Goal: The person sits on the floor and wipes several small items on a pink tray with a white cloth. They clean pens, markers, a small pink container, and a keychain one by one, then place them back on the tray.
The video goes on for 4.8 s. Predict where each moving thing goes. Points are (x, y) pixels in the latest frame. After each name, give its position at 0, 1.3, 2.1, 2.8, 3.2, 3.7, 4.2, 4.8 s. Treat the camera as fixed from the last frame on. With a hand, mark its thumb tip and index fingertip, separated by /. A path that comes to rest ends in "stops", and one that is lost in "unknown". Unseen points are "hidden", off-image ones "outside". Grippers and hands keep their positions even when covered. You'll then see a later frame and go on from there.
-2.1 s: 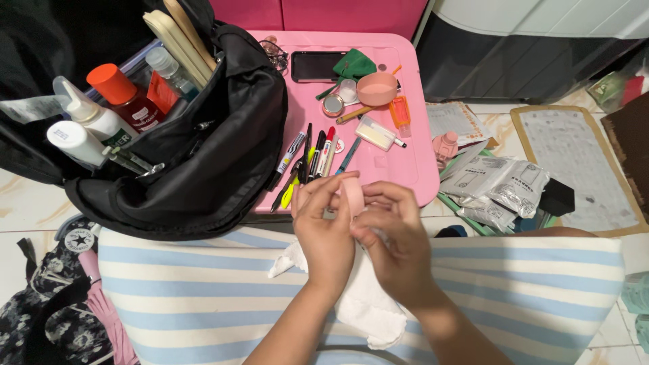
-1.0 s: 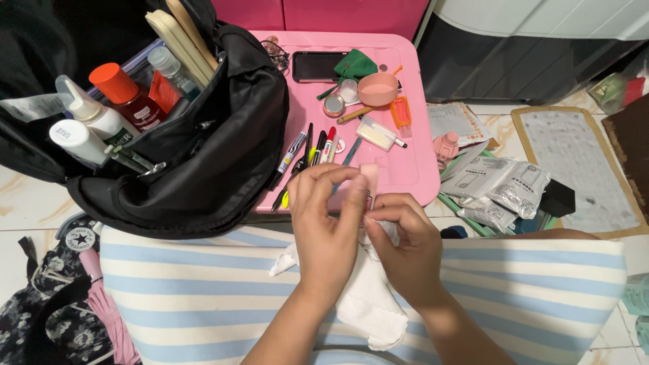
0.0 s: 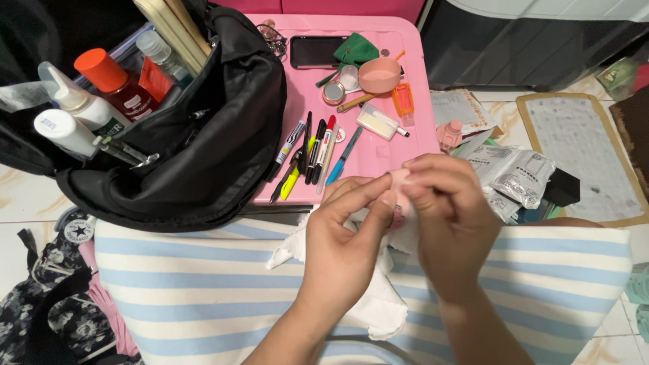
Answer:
pink strap keychain: (399, 201) (394, 193) (385, 202) (399, 185) (394, 188) (397, 216) (390, 209) (379, 203)
thin white wiping cloth: (406, 229) (412, 223) (400, 243) (409, 229) (416, 224) (413, 221) (402, 220) (389, 227)
left hand: (390, 200)/(393, 176) (381, 199)/(387, 186) (378, 202)/(377, 184) (389, 198)/(391, 168) (394, 210)/(391, 159) (396, 242)/(400, 184) (395, 228)/(391, 177) (381, 221)/(372, 171)
right hand: (409, 185)/(414, 183) (424, 196)/(424, 190) (396, 228)/(398, 225) (414, 204)/(418, 195) (427, 188)/(431, 178) (408, 175)/(406, 167) (399, 190)/(398, 185) (385, 193)/(382, 190)

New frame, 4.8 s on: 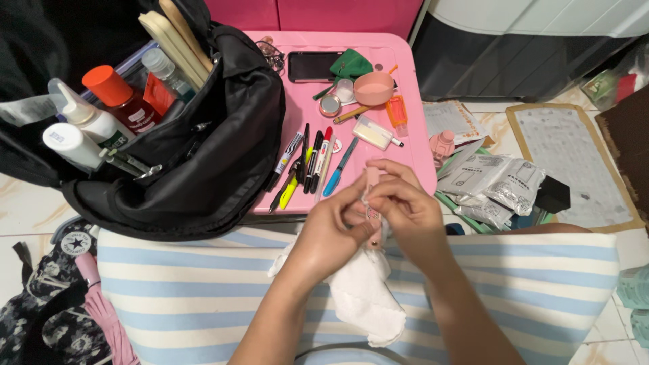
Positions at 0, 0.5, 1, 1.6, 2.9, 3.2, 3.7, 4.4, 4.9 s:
pink strap keychain: (373, 209) (355, 180) (355, 181) (357, 182) (382, 180) (380, 176) (380, 167) stops
thin white wiping cloth: (383, 231) (392, 222) (388, 225) (373, 231) (385, 217) (386, 215) (377, 216) stops
left hand: (375, 226)/(366, 177) (360, 204)/(337, 155) (356, 205)/(334, 156) (361, 205)/(336, 158) (374, 206)/(365, 198) (370, 200)/(359, 196) (371, 203)/(362, 199) (371, 198)/(362, 199) (371, 197)/(364, 199)
right hand: (379, 198)/(376, 196) (396, 191)/(395, 186) (384, 198)/(384, 193) (377, 202)/(378, 197) (385, 180)/(385, 177) (382, 182)/(382, 177) (373, 188)/(373, 185) (374, 186)/(375, 182) (377, 181)/(379, 178)

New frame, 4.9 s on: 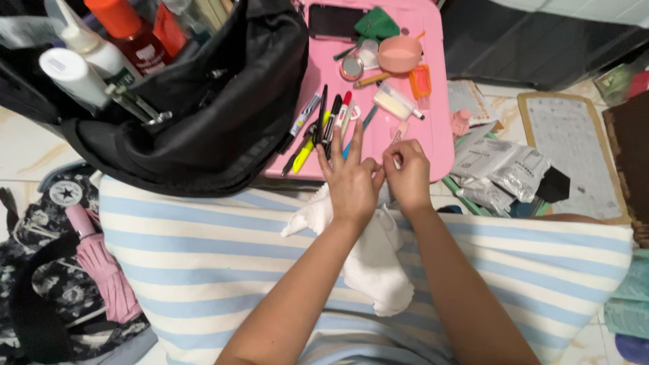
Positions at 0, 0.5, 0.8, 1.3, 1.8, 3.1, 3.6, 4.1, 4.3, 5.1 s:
pink strap keychain: (398, 139) (397, 142) (397, 140) (397, 142) (396, 142) (381, 138) (383, 144) stops
left hand: (384, 174)/(376, 175) (386, 172)/(376, 175) (387, 171)/(376, 175) (387, 173)/(378, 175) (384, 174)/(377, 176) (380, 168)/(372, 173) (376, 174)/(368, 172) (375, 175)/(362, 167) stops
right hand: (389, 159)/(392, 155) (387, 159)/(389, 155) (390, 155)/(392, 153) (391, 164)/(394, 159) (392, 167)/(393, 163) (388, 165)/(389, 161) (400, 156)/(401, 154) (379, 165)/(379, 161) stops

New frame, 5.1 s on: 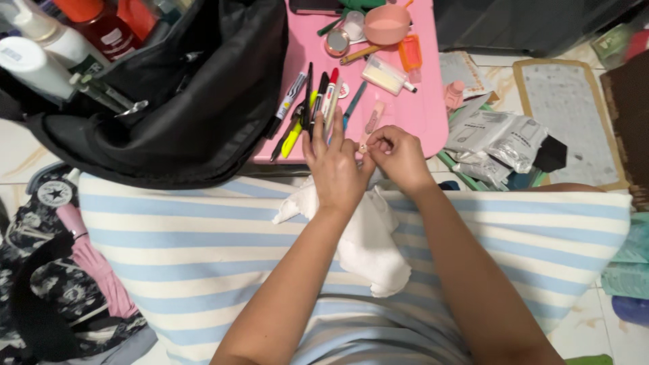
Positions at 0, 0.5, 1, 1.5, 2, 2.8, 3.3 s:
thin white wiping cloth: (376, 174) (379, 169) (377, 174) (403, 163) (378, 184) (378, 184) (396, 162)
right hand: (373, 151)/(372, 143) (371, 143)/(371, 138) (372, 143)/(372, 139) (424, 120)/(431, 107) (370, 140)/(372, 137) (371, 134)/(372, 131) (414, 137)/(411, 133)

